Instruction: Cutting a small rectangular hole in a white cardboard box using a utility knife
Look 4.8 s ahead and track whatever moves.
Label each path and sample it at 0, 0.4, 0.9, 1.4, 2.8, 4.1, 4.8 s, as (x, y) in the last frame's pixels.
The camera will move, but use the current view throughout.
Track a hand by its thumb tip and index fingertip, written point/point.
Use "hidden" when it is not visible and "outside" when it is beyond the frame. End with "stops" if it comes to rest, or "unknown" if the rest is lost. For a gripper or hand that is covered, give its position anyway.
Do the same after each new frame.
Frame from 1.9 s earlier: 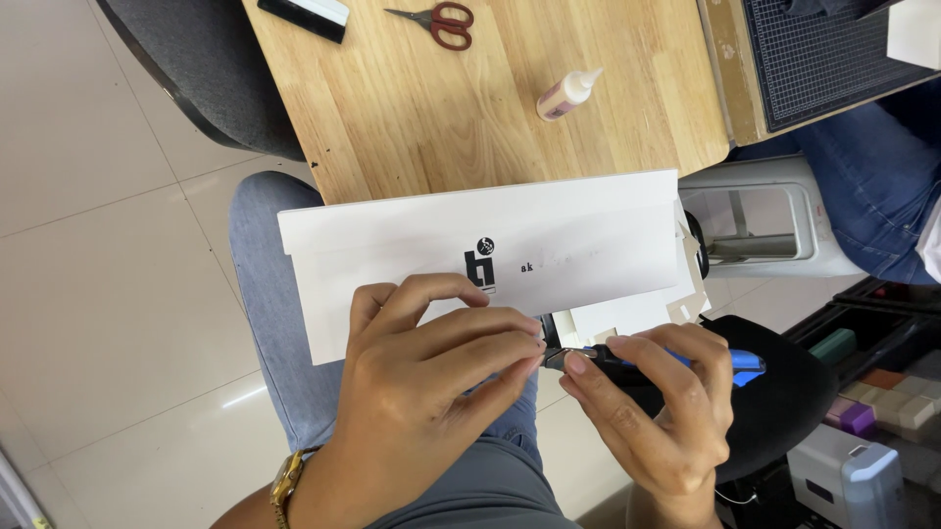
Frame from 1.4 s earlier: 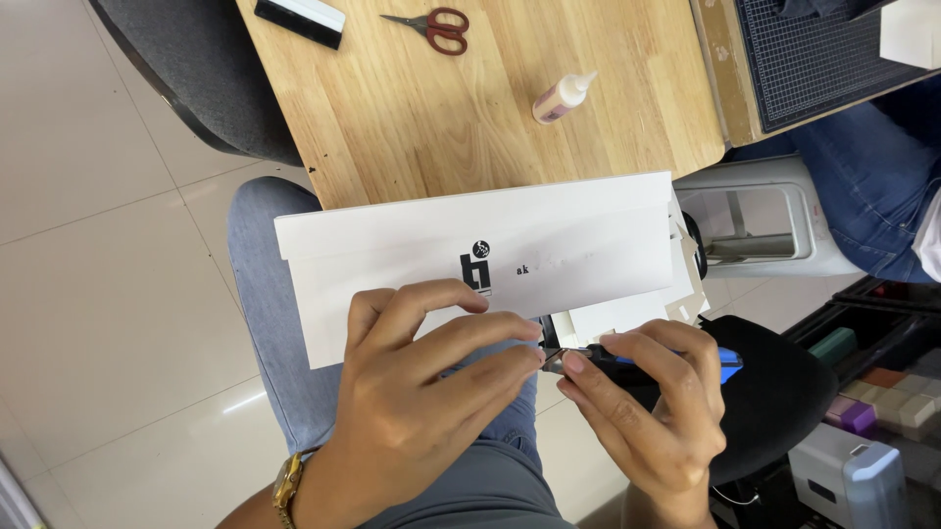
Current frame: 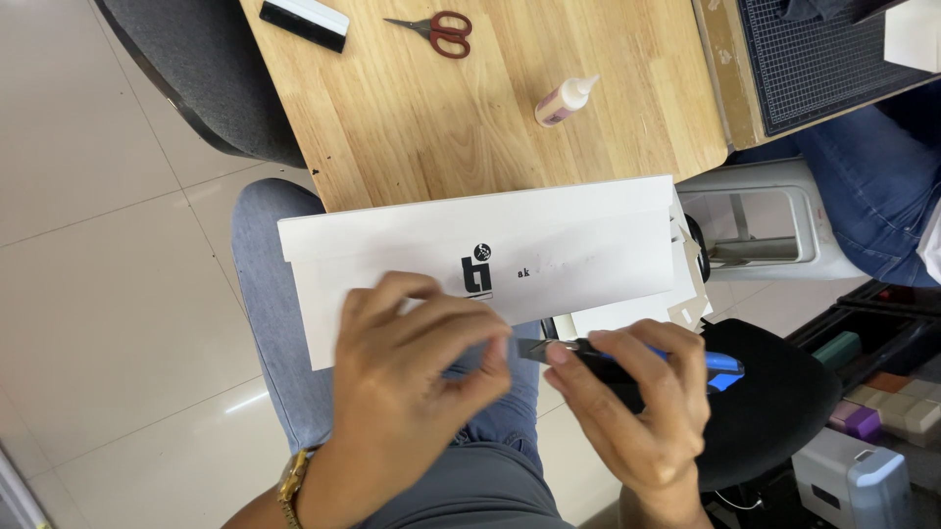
blue and black utility knife: (629, 361) (629, 358) (639, 326) (643, 321) (637, 320) stops
left hand: (505, 325)/(501, 332) (340, 297)/(339, 289) (210, 307)/(134, 327) (87, 299)/(91, 315) (27, 285)/outside (10, 343)/(17, 349) outside
right hand: (553, 362)/(555, 349) (564, 353)/(568, 347) (599, 319)/(608, 300) (600, 318)/(615, 295) (596, 315)/(605, 299) stops

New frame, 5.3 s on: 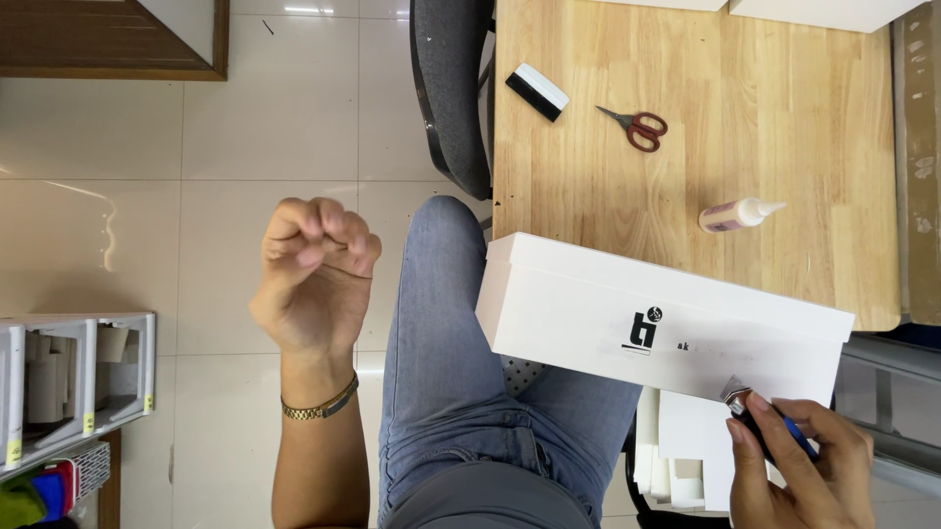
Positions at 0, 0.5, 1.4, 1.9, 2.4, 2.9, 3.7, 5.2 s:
white cardboard box with black logo: (663, 322) (663, 322) (663, 322) (663, 322) (663, 322) (663, 322) (663, 322) (636, 293)
blue and black utility knife: (785, 431) (782, 427) (779, 425) (781, 426) (780, 427) (777, 425) (775, 425) (764, 370)
left hand: (322, 251)/(313, 243) (335, 212)/(329, 191) (322, 215)/(318, 215) (320, 216)/(305, 219) (307, 215)/(308, 223) (238, 215)/(304, 234) (286, 202)/(332, 154) (655, 390)/(675, 252)
right hand: (739, 412)/(755, 397) (734, 408)/(749, 395) (733, 406)/(749, 391) (733, 408)/(747, 395) (730, 407)/(748, 394) (730, 405)/(745, 393) (725, 402)/(741, 391) (705, 369)/(704, 353)

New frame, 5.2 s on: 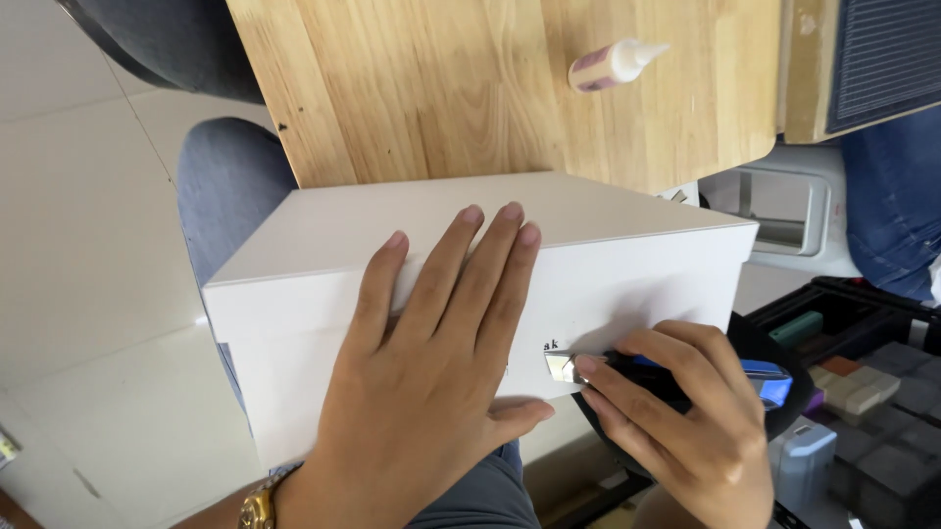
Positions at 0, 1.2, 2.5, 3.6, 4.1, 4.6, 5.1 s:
white cardboard box with black logo: (482, 301) (480, 307) (488, 306) (495, 307) stops
blue and black utility knife: (666, 376) (653, 383) (645, 399) (636, 411) stops
left hand: (537, 404)/(525, 230) (552, 390)/(526, 229) (561, 391)/(528, 230) (586, 370)/(528, 230) (585, 371)/(527, 232) (592, 376)/(526, 233) (591, 368)/(526, 233)
right hand: (592, 383)/(589, 360) (588, 382)/(584, 361) (582, 393)/(581, 362) (574, 398)/(578, 368) stops

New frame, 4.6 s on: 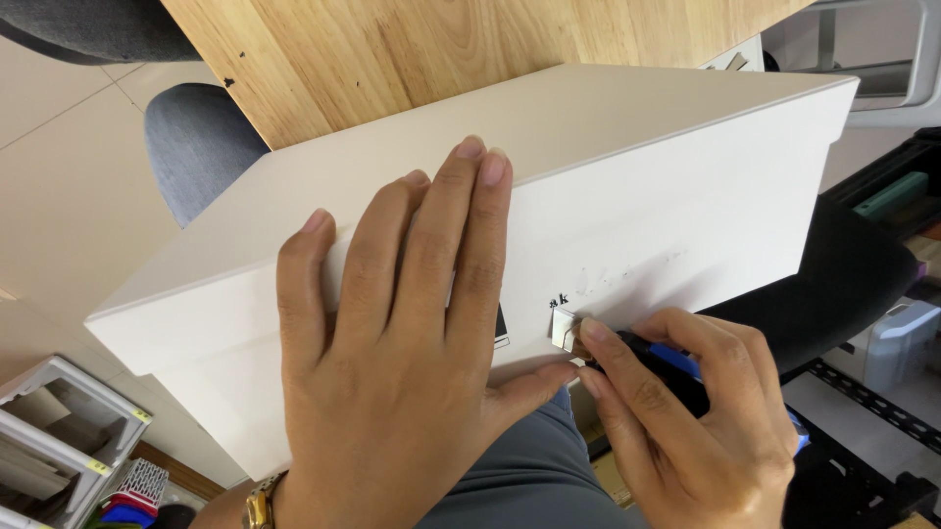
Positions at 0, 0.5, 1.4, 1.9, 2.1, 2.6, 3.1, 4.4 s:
blue and black utility knife: (672, 370) (669, 370) (699, 325) (702, 326) (701, 325) (696, 328) (694, 327) (702, 326)
left hand: (606, 337)/(487, 161) (605, 325)/(487, 161) (587, 325)/(489, 158) (585, 332)/(486, 158) (578, 338)/(484, 157) (576, 332)/(488, 166) (583, 325)/(484, 162) (570, 349)/(480, 165)
right hand: (598, 357)/(597, 319) (593, 354)/(598, 317) (611, 321)/(603, 304) (615, 331)/(600, 306) (612, 332)/(599, 311) (607, 326)/(597, 306) (611, 319)/(595, 301) (613, 328)/(607, 304)

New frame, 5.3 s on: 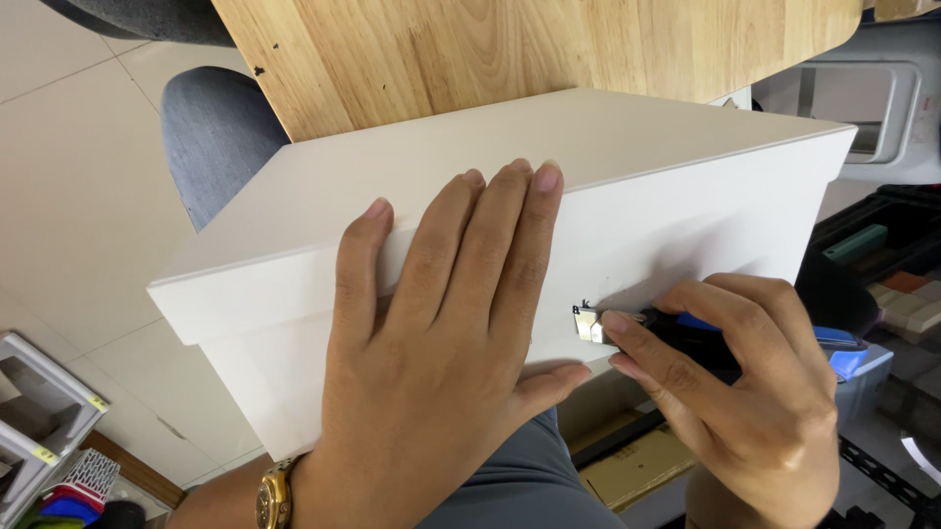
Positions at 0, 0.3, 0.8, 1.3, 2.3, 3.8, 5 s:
white cardboard box with black logo: (500, 267) (499, 269) (497, 267) (507, 267) (560, 240) (578, 327) (578, 327)
blue and black utility knife: (710, 341) (708, 338) (706, 335) (719, 341) (759, 339) (712, 407) (703, 346)
left hand: (582, 348)/(538, 170) (584, 344)/(535, 171) (586, 341)/(538, 170) (567, 283)/(581, 285) (612, 275)/(583, 307) outside (363, 408)/(351, 394)
right hand: (625, 343)/(616, 315) (623, 345)/(613, 318) (623, 341)/(611, 318) (625, 350)/(611, 318) (624, 328)/(615, 312) (637, 384)/(636, 366) (644, 320)/(645, 305)

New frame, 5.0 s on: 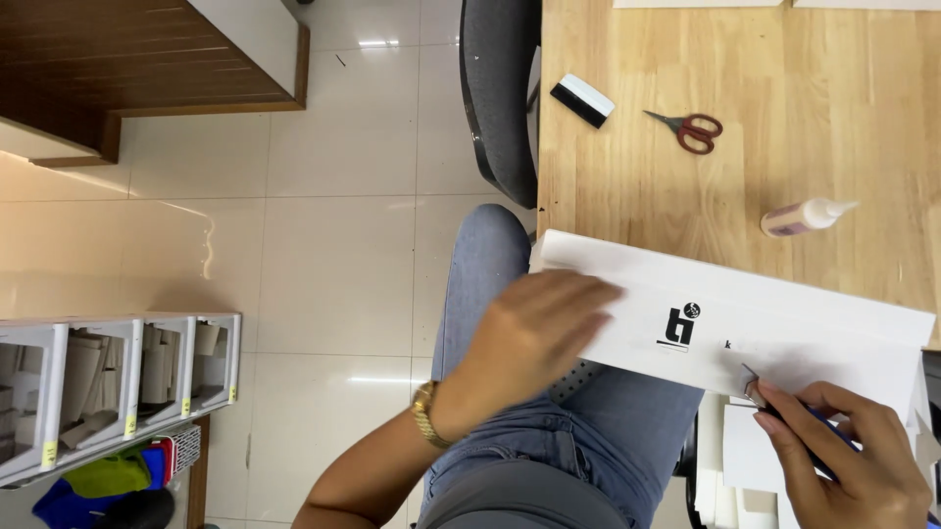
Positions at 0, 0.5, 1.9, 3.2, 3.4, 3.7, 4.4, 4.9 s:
white cardboard box with black logo: (726, 326) (721, 315) (690, 321) (688, 315) (690, 314) stops
blue and black utility knife: (816, 431) (846, 436) (839, 413) (837, 407) (840, 408) (841, 410) stops
left hand: (607, 319)/(618, 298) (671, 424)/(721, 334) (701, 395)/(719, 256) (700, 395)/(723, 261) (702, 394)/(723, 261) (708, 390)/(727, 260) stops
right hand: (769, 404)/(772, 383) (810, 405)/(816, 385) (755, 390)/(749, 359) (757, 386)/(753, 358) (759, 390)/(755, 359) stops

